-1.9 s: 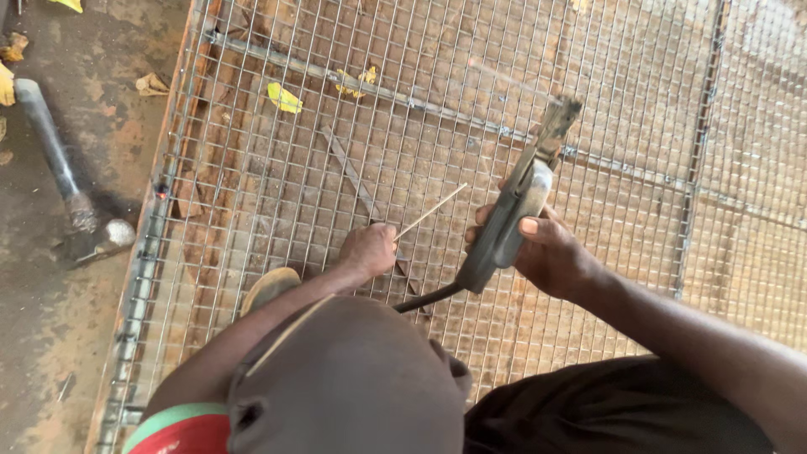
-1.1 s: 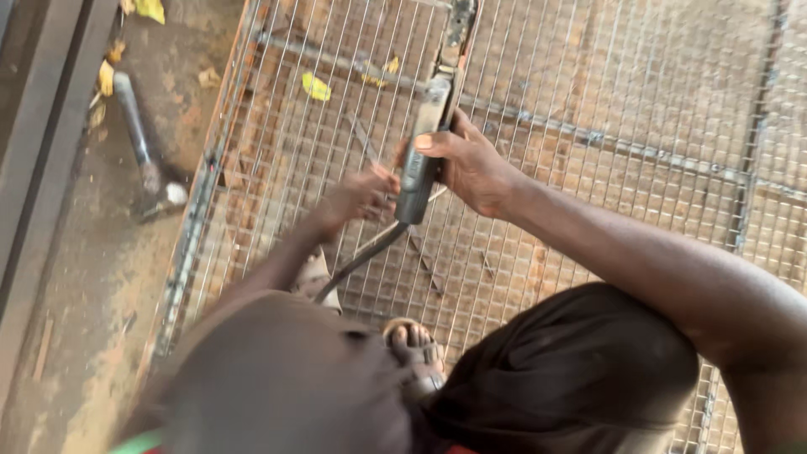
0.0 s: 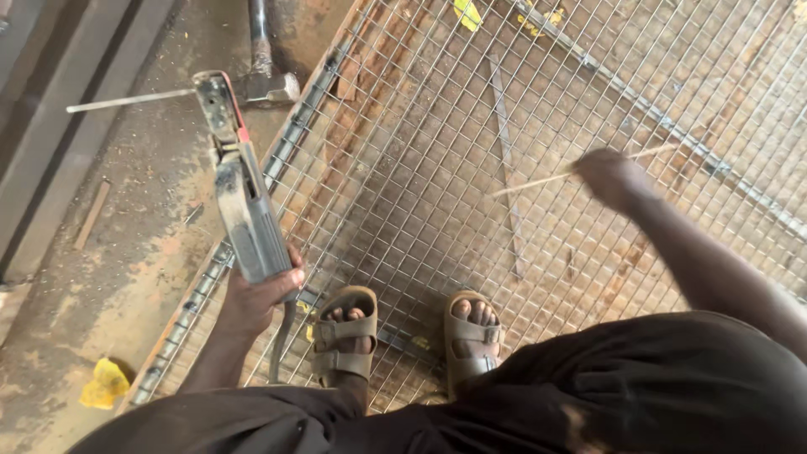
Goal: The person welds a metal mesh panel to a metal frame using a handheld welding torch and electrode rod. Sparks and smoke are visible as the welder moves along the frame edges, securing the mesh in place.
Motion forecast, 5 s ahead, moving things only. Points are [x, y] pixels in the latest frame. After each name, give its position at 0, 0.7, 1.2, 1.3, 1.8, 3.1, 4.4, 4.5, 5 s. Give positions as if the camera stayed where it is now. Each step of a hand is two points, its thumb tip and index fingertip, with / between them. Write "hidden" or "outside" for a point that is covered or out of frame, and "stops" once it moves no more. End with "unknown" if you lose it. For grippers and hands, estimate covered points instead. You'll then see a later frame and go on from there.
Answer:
welding electrode holder with clamped rod: [242, 187] [263, 249] [248, 220] [277, 173] [620, 93] hidden outside outside outside
metal-handled hammer: [261, 50] [261, 50] [261, 50] [261, 50] [261, 50] [261, 50] [263, 60] [265, 55] outside
spare welding rod: [583, 170] [619, 103] hidden hidden hidden outside hidden hidden hidden
left hand: [301, 281]/[296, 261] [289, 322]/[278, 307] [293, 275]/[282, 251] [317, 250]/[308, 221] [566, 177]/[550, 162] [476, 108]/[478, 72] [296, 145]/[285, 107] [294, 142]/[284, 107] outside
right hand: [573, 179]/[566, 173] [641, 115]/[634, 106] [615, 112]/[609, 94] [591, 118]/[576, 107] [640, 100]/[579, 103] outside/[628, 15] outside outside outside

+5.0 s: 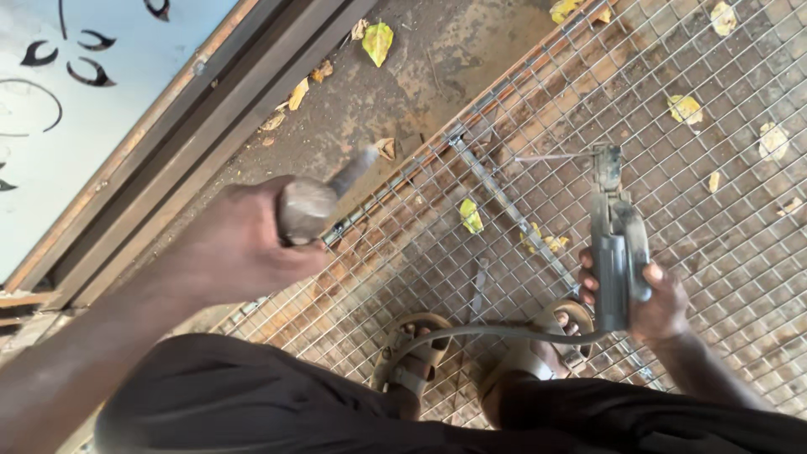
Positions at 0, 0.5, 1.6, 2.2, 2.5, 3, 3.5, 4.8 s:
welding electrode holder with clamped rod: [614, 240] [623, 230] [486, 220] [453, 215] [450, 215] [452, 227] [451, 225] [458, 230]
metal-handled hammer: [325, 195] [416, 131] [368, 199] [365, 190] [370, 196] [366, 201] [366, 199] hidden
left hand: [320, 256]/[310, 217] [420, 164]/[404, 163] [366, 227]/[351, 222] [358, 217]/[346, 212] [363, 225]/[348, 217] [382, 231]/[354, 212] [391, 226]/[364, 213] [369, 221]/[354, 212]
right hand: [652, 267]/[592, 231] [663, 252]/[604, 222] [469, 285]/[505, 207] [439, 273]/[472, 201] [437, 275]/[465, 204] [436, 275]/[461, 202] [439, 274]/[460, 200] [447, 274]/[458, 198]

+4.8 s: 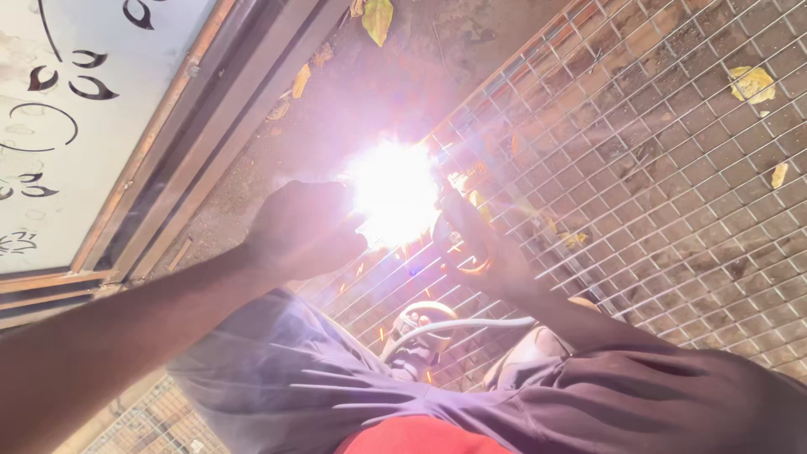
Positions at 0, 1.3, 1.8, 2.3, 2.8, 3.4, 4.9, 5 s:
welding electrode holder with clamped rod: [459, 227] [590, 181] [578, 183] [523, 182] [517, 178] [514, 183] [506, 188] [505, 192]
metal-handled hammer: hidden [403, 179] [453, 135] [445, 141] [439, 143] [439, 144] [430, 156] [432, 157]
left hand: [355, 229]/[342, 218] [394, 220]/[377, 199] [438, 169]/[418, 162] [436, 169]/[421, 158] [429, 170]/[417, 161] [431, 170]/[418, 161] [420, 184]/[426, 135] [424, 184]/[419, 150]
right hand: [445, 272]/[459, 194] [541, 235]/[608, 183] [535, 241]/[598, 180] [495, 242]/[553, 175] [492, 243]/[546, 175] [488, 243]/[542, 174] [486, 245]/[532, 170] [485, 248]/[528, 172]

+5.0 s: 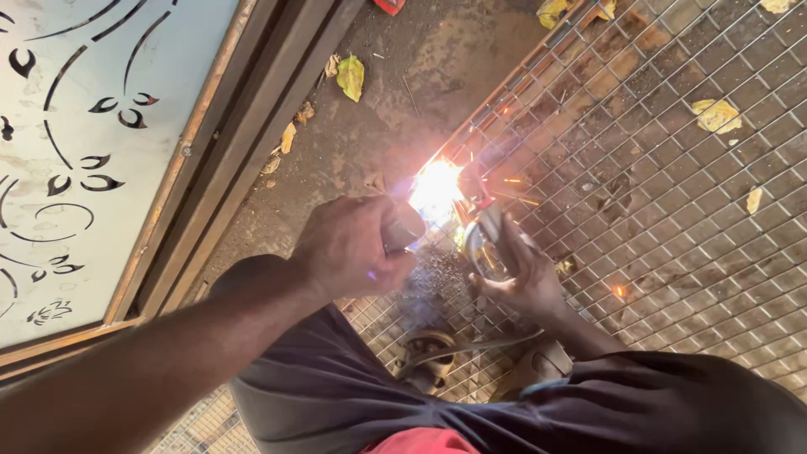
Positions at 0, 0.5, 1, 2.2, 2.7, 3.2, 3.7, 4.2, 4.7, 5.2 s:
welding electrode holder with clamped rod: [487, 230] [479, 239] [552, 197] [657, 340] [674, 301] [615, 214] [535, 182] [529, 178] [527, 188] [531, 187]
metal-handled hammer: [402, 226] [399, 226] [410, 221] [441, 197] [366, 184] [441, 153] [470, 121] [488, 120] [468, 121] [479, 124]
left hand: [396, 254]/[391, 219] [399, 250]/[382, 225] [410, 247]/[387, 236] [425, 225]/[407, 215] [393, 200]/[378, 201] [447, 175]/[433, 176] [476, 140]/[465, 158] [491, 140]/[478, 153] [485, 143]/[473, 154] [497, 143]/[482, 151]
right hand: [471, 285]/[507, 208] [472, 286]/[495, 219] [512, 258]/[563, 198] [675, 382]/[641, 322] [681, 345]/[659, 285] [602, 264]/[599, 206] [514, 246]/[563, 170] [507, 244]/[549, 164] [509, 242]/[548, 167] [508, 240]/[550, 158]

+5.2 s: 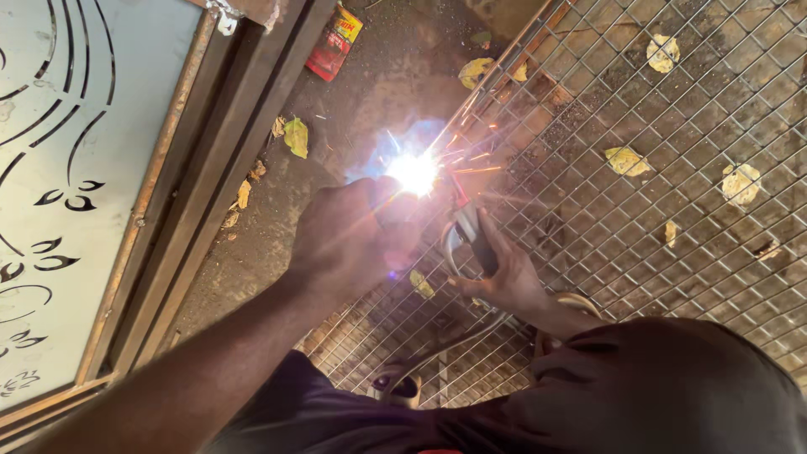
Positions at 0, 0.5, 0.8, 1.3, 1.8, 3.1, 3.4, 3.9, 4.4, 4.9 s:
welding electrode holder with clamped rod: [469, 233] [464, 240] [465, 240] [557, 226] [562, 191] [524, 171] [518, 172] [519, 174] [520, 177] [514, 187]
metal-handled hammer: [393, 206] [392, 207] [391, 208] [390, 210] [390, 209] [500, 119] [482, 97] [490, 104] [497, 112] [518, 104]
left hand: [409, 223]/[400, 226] [414, 224]/[406, 224] [409, 225]/[395, 219] [403, 224]/[375, 224] [398, 230]/[380, 228] [502, 140]/[473, 148] [480, 116]/[459, 126] [499, 122]/[478, 115] [503, 138]/[488, 130] [545, 121]/[519, 129]
right hand: [452, 285]/[485, 205] [451, 291]/[483, 209] [457, 286]/[490, 211] [548, 274]/[556, 206] [554, 239]/[556, 182] [490, 236]/[550, 162] [486, 236]/[543, 160] [485, 227]/[523, 162] [493, 227]/[521, 165] [478, 224]/[524, 163]

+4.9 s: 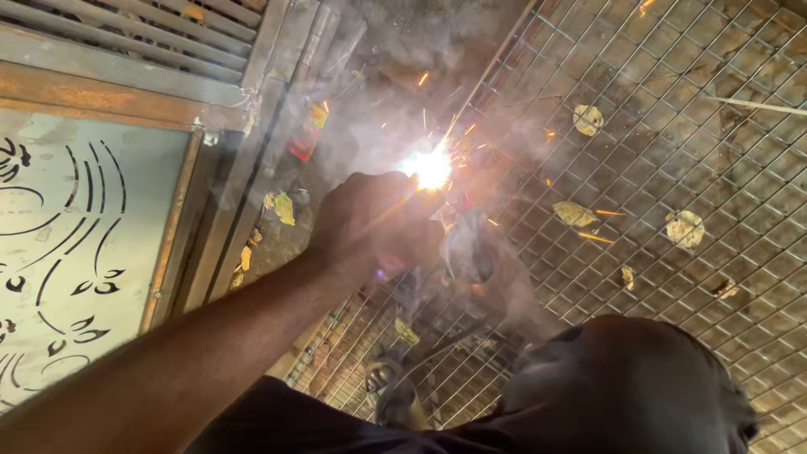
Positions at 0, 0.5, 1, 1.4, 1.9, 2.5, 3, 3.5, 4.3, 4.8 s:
welding electrode holder with clamped rod: [472, 242] [499, 240] [530, 238] [726, 196] [669, 207] [709, 206] [675, 204] [772, 340] [636, 161] [576, 138]
metal-handled hammer: [420, 206] [419, 203] [418, 201] [415, 190] [409, 192] [381, 238] [559, 280] [793, 216] [393, 103] [435, 134]
left hand: [439, 221]/[428, 222] [434, 226]/[416, 219] [440, 214]/[411, 208] [428, 219]/[399, 207] [422, 210]/[393, 192] [437, 241]/[417, 211] [599, 315]/[572, 269] [736, 279]/[728, 229] [371, 155]/[384, 111] [418, 167]/[409, 154]
right hand: [440, 279]/[480, 218] [449, 281]/[479, 220] [532, 275]/[534, 218] [728, 251]/[672, 188] [631, 256]/[678, 188] [717, 246]/[702, 183] [666, 270]/[660, 201] [743, 357]/[761, 317] [602, 233]/[629, 176] [545, 203]/[575, 171]

